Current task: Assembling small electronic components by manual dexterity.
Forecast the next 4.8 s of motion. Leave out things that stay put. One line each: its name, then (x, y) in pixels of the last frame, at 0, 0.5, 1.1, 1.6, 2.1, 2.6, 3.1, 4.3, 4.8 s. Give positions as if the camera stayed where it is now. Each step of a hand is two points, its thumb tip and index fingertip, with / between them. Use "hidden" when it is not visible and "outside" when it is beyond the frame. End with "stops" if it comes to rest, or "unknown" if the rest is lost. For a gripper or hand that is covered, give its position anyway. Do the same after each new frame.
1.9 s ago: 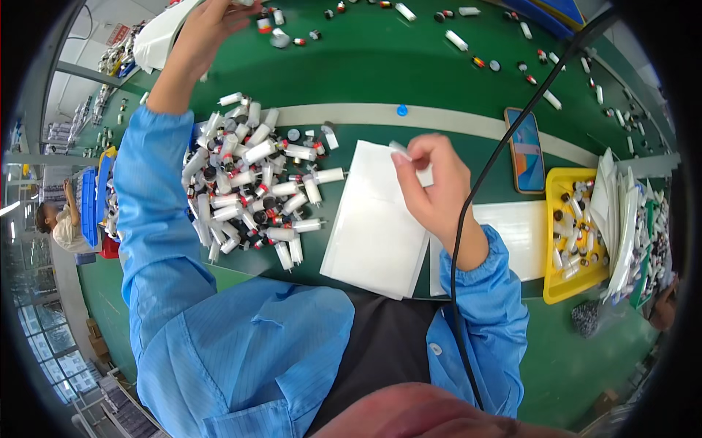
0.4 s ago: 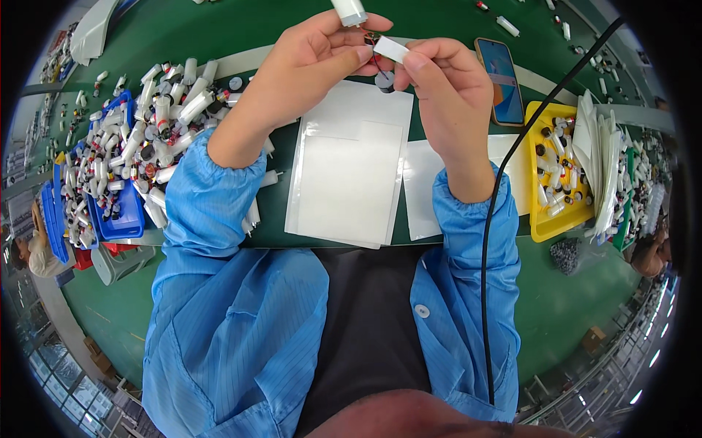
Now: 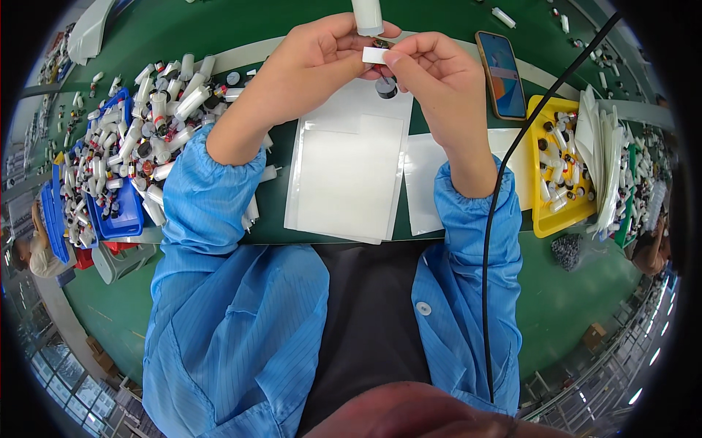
white cylinder component with wired caps: (367, 15) (335, 44) outside outside outside outside outside hidden hidden
white cylinder component with wired caps: hidden hidden hidden outside (178, 6) (106, 4) outside outside (374, 9)
small white adhesive strip: hidden hidden hidden hidden hidden hidden hidden (424, 12) (404, 43)
left hand: (374, 57)/(394, 28) (382, 55)/(400, 34) outside (181, 6)/(177, 18) (183, 0)/(180, 17) unknown
right hand: (393, 56)/(393, 48) (400, 59)/(409, 50) (367, 71)/(368, 65) (385, 127)/(385, 126) (370, 134)/(367, 117) (366, 129)/(363, 113) (359, 123)/(358, 109) (396, 54)/(428, 25) (426, 47)/(421, 38)

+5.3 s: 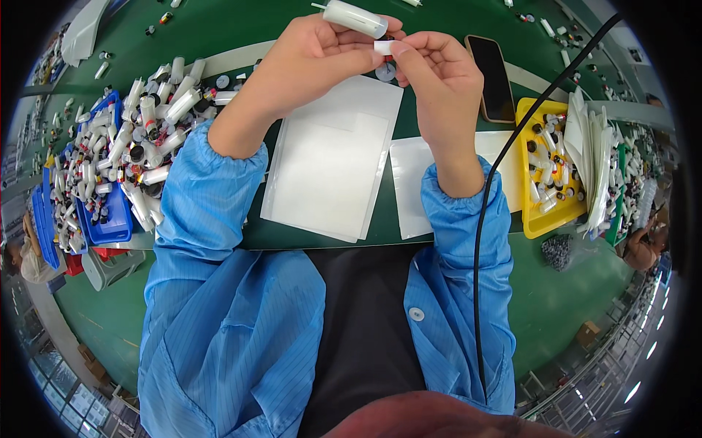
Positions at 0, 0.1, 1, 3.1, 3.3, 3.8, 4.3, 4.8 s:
white cylinder component with wired caps: (355, 19) (347, 18) (132, 9) (132, 9) (132, 9) (132, 9) hidden hidden
white cylinder component with wired caps: hidden hidden hidden outside outside (343, 9) (348, 41) (327, 98)
small white adhesive strip: hidden hidden hidden (427, 12) (430, 13) (382, 46) hidden hidden
left hand: (381, 55)/(395, 29) (377, 51)/(389, 27) outside (364, 34)/(383, 17) (368, 34)/(380, 11) (376, 45)/(391, 19) (382, 61)/(398, 32) (332, 112)/(359, 62)
right hand: (397, 47)/(400, 39) (391, 47)/(400, 35) (364, 76)/(366, 74) (376, 64)/(418, 28) (389, 55)/(427, 27) (399, 53)/(400, 42) (397, 54)/(403, 45) (405, 70)/(382, 49)

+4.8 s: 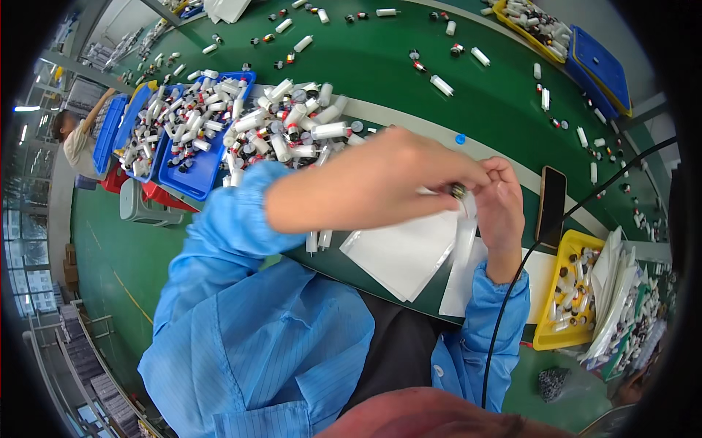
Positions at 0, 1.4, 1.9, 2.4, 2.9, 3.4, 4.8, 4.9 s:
white cylinder component with wired caps: (452, 191) hidden (350, 60) stops
white cylinder component with wired caps: (441, 84) (499, 103) (493, 125) (465, 94) (480, 125) (466, 114) (461, 144) (460, 146)
small white adhesive strip: hidden hidden hidden (489, 166) (531, 162) (528, 175) (484, 168) (486, 168)
left hand: (451, 200)/(480, 177) (447, 67)/(451, 99) (474, 124)/(477, 163) (466, 126)/(487, 123) (484, 169)/(497, 145) (483, 145)/(490, 131) (479, 165)/(495, 152) (479, 171)/(496, 156)
right hand: (497, 186)/(487, 163) (458, 223)/(460, 216) (461, 223)/(463, 216) (475, 186)/(492, 171) (479, 173)/(522, 157) (505, 175)/(522, 175) (492, 175)/(497, 170) (490, 175)/(496, 170)

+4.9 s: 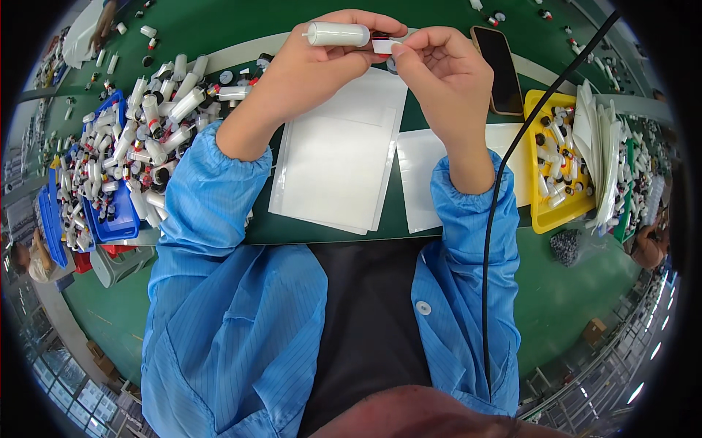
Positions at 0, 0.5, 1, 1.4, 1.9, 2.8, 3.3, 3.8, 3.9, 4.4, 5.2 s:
white cylinder component with wired caps: (337, 35) (337, 53) (345, 55) (333, 49) (305, 48) (309, 38) (310, 40) (312, 36) (312, 32) hidden hidden
small white adhesive strip: (386, 46) (399, 37) (398, 36) (407, 48) (380, 37) (385, 36) (386, 39) (377, 28) (374, 25) hidden hidden
left hand: (378, 53)/(394, 28) (372, 38)/(385, 12) (370, 44)/(370, 6) (367, 45)/(369, 8) (370, 58)/outside (370, 50)/(375, 6) (371, 51)/(377, 6) (366, 37)/outside (368, 34)/outside outside outside
right hand: (395, 53)/(401, 43) (395, 47)/(411, 26) (399, 45)/(421, 22) (410, 50)/(420, 20) (389, 52)/(406, 16) (401, 48)/(416, 17) (397, 56)/(419, 32) (403, 55)/(390, 25) (402, 54)/(383, 26) (446, 35)/(441, 19) (401, 128)/(397, 110)

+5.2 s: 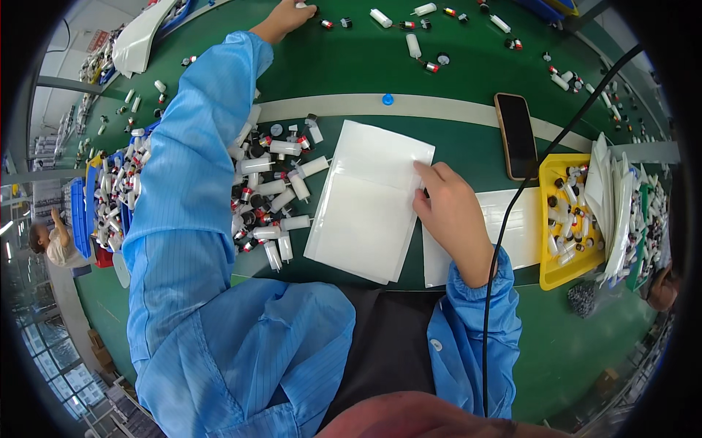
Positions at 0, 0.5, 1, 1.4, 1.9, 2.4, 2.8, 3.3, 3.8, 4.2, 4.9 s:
white cylinder component with wired caps: (302, 7) (327, 46) (378, 142) (377, 100) (392, 87) (368, 87) (378, 98) (383, 101) (385, 110) (375, 123) (259, 50)
small white adhesive strip: hidden hidden (456, 151) (450, 80) (442, 90) (460, 104) (443, 114) (422, 117) hidden hidden hidden
left hand: (310, 13)/outside (347, 65)/(359, 21) (382, 135)/(388, 112) (375, 75)/(407, 67) (407, 133)/(427, 99) (402, 97)/(409, 78) (407, 111)/(419, 91) (411, 116)/(420, 98) (411, 119)/(422, 97) (411, 137)/(429, 121) (252, 51)/(248, 45)
right hand: (426, 193)/(424, 177) (420, 198)/(424, 188) (435, 171)/(448, 157) (400, 135)/(437, 82) (407, 146)/(424, 86) (448, 119)/(459, 115) (461, 121)/(454, 101) (437, 120)/(433, 111) (428, 122)/(434, 114) (436, 133)/(426, 108) (384, 172)/(373, 152)

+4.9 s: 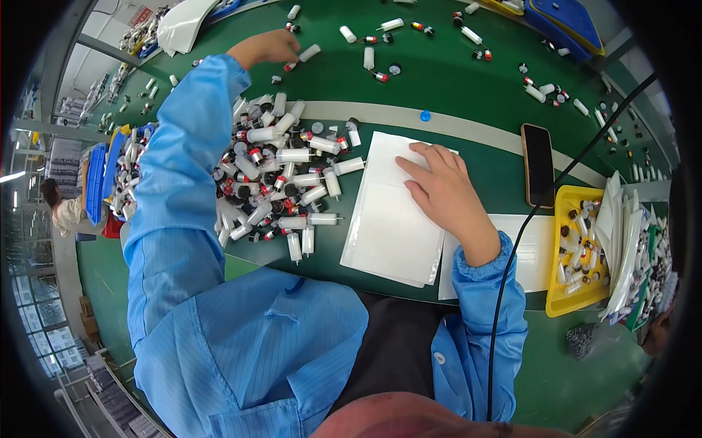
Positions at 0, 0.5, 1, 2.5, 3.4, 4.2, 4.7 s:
white cylinder component with wired caps: (309, 53) hidden hidden (285, 69) (285, 69) hidden hidden
white cylinder component with wired caps: hidden hidden (320, 38) (416, 86) (421, 117) hidden hidden
white cylinder component with wired caps: (369, 58) (369, 58) (369, 58) (369, 58) (369, 58) (314, 50) (352, 49)
small white adhesive strip: hidden hidden hidden (469, 116) (449, 147) hidden hidden
left hand: (303, 52)/(299, 46) (353, 5)/(350, 14) (320, 15)/(356, 32) (430, 118)/(441, 98) (443, 142)/(459, 117) (315, 60)/(305, 63) (356, 36)/(388, 55)
right hand: (414, 184)/(407, 163) (380, 195)/(381, 183) (378, 195)/(377, 180) (473, 131)/(478, 119) (456, 132)/(443, 114) (381, 196)/(385, 187) (382, 194)/(386, 185)

